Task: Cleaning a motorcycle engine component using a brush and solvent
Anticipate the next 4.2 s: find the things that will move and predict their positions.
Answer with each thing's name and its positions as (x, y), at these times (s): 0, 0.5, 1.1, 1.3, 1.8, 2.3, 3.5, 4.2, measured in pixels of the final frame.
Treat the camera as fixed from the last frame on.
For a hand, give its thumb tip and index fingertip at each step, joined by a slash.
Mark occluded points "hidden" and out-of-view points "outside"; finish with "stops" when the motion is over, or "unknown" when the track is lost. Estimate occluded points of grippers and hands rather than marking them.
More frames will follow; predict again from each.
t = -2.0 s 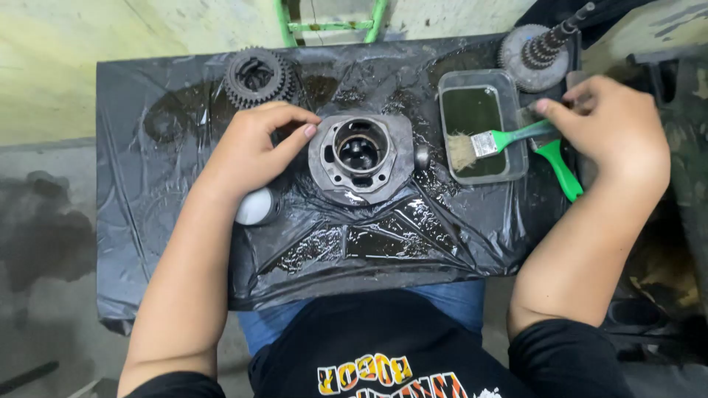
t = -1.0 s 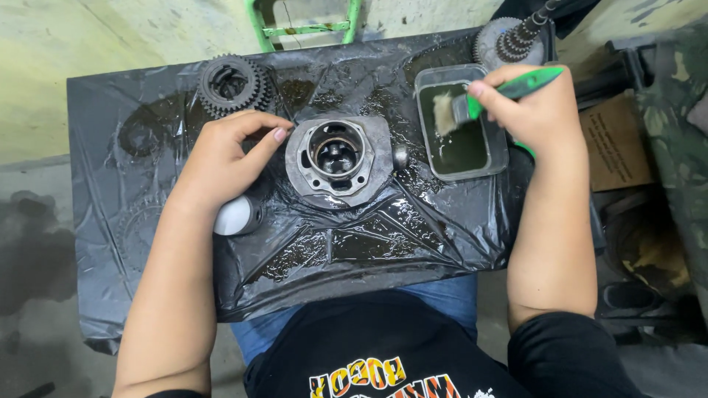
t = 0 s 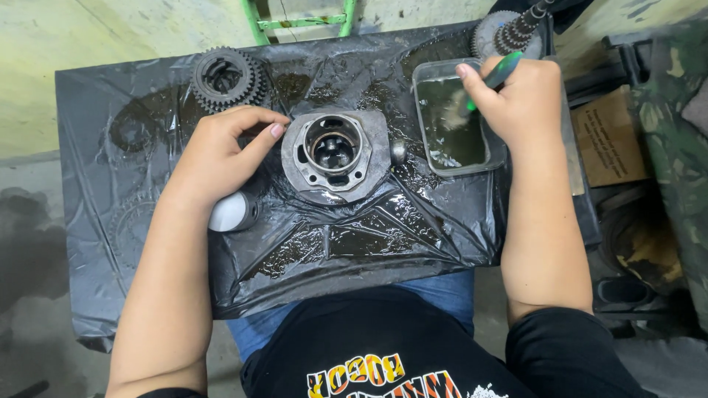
green-handled paintbrush with pale bristles: (482, 91) (463, 106) (477, 96) (489, 90) (494, 82) (474, 79) (474, 79) (493, 67)
right hand: (465, 69)/(488, 94) (437, 99)/(463, 122) (461, 71)/(473, 97) (476, 60)/(490, 106) (478, 56)/(476, 84) (455, 69)/(458, 80) (462, 61)/(458, 78) (507, 36)/(480, 60)

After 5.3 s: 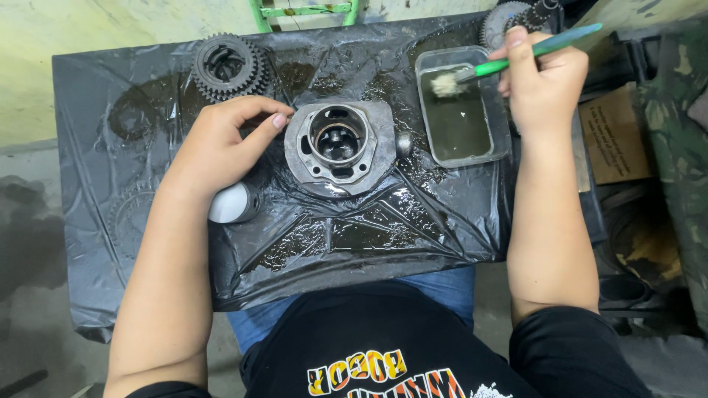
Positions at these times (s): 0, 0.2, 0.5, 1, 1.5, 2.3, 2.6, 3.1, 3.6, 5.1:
green-handled paintbrush with pale bristles: (512, 60) (496, 60) (493, 62) (485, 68) (494, 70) (488, 76) (492, 75) (487, 80) (485, 74) (495, 88)
right hand: (515, 29)/(493, 57) (495, 36)/(479, 51) (493, 36)/(478, 56) (479, 41)/(466, 64) (495, 34)/(485, 54) (496, 46)/(481, 72) (501, 38)/(487, 72) (492, 41)/(478, 73) (495, 34)/(478, 71) (486, 60)/(490, 89)

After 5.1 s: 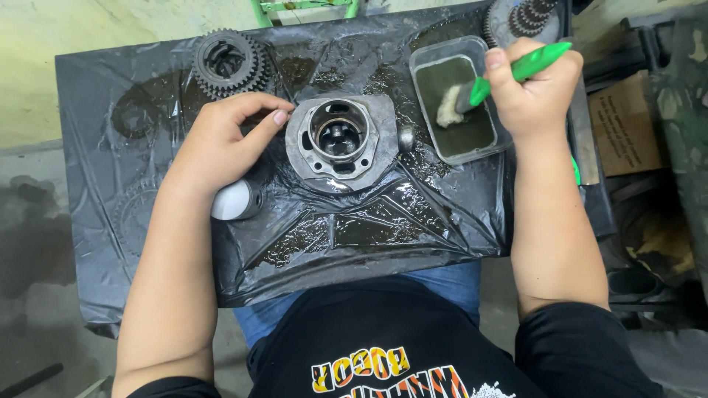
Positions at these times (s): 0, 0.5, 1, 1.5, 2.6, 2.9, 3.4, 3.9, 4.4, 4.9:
green-handled paintbrush with pale bristles: (500, 80) (496, 78) (495, 70) (505, 75) (457, 98) (458, 103) (462, 109) (461, 113) (458, 123) (446, 102)
right hand: (491, 50)/(495, 81) (490, 47)/(490, 78) (494, 40)/(490, 65) (509, 34)/(497, 73) (454, 80)/(442, 91) (459, 82)/(443, 97) (459, 93)/(448, 109) (459, 89)/(453, 115) (453, 89)/(446, 126) (440, 85)/(434, 94)

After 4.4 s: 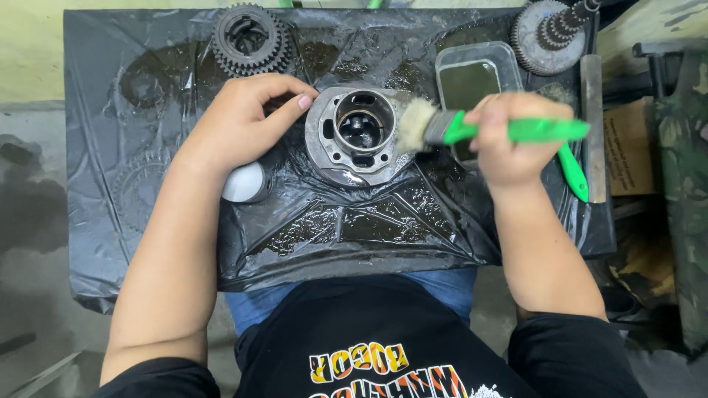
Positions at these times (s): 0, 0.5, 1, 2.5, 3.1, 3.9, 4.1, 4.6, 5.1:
green-handled paintbrush with pale bristles: (487, 127) (478, 105) (477, 137) (500, 117) (502, 136) (511, 109) (505, 104) (491, 142) (485, 131)
right hand: (488, 93)/(473, 130) (475, 87)/(465, 95) (476, 121)/(452, 135) (507, 88)/(479, 105) (496, 115)/(475, 136) (523, 78)/(495, 100) (514, 73)/(487, 97) (482, 120)/(469, 145) (487, 113)/(463, 127)

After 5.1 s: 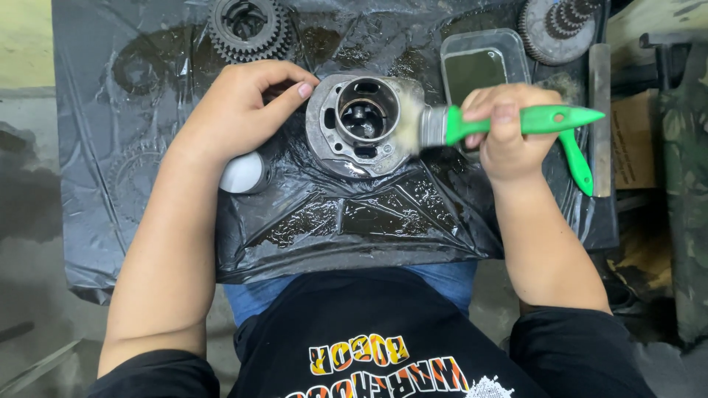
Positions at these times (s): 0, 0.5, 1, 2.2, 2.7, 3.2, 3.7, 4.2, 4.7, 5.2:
green-handled paintbrush with pale bristles: (493, 122) (493, 116) (498, 116) (492, 121) (492, 112) (492, 89) (501, 111) (460, 152) (501, 98) (493, 118)
right hand: (496, 102)/(469, 117) (498, 91)/(471, 108) (503, 91)/(482, 114) (496, 100)/(475, 111) (498, 83)/(474, 100) (506, 64)/(479, 77) (513, 83)/(480, 104) (453, 138)/(435, 148) (517, 61)/(484, 87) (502, 90)/(474, 111)

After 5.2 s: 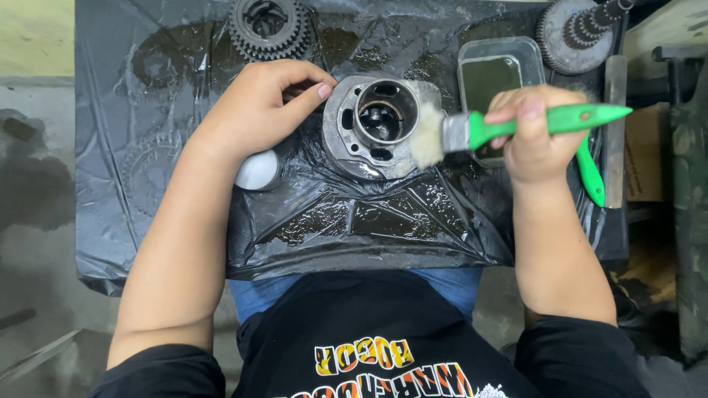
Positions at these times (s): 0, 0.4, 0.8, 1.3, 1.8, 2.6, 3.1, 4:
green-handled paintbrush with pale bristles: (512, 125) (475, 159) (487, 156) (410, 176) (400, 177) (373, 151) (338, 70) (378, 166)
left hand: (324, 89)/(335, 91) (325, 90)/(336, 91) (324, 91)/(335, 92) (300, 69)/(312, 36) (310, 74)/(317, 48) (307, 74)/(315, 47) (293, 59)/(302, 39) (302, 67)/(309, 47)
right hand: (524, 97)/(493, 117) (471, 150)/(448, 157) (492, 138)/(464, 148) (392, 186)/(388, 175) (369, 190)/(383, 181) (324, 159)/(359, 151) (289, 55)/(346, 80) (347, 172)/(397, 176)

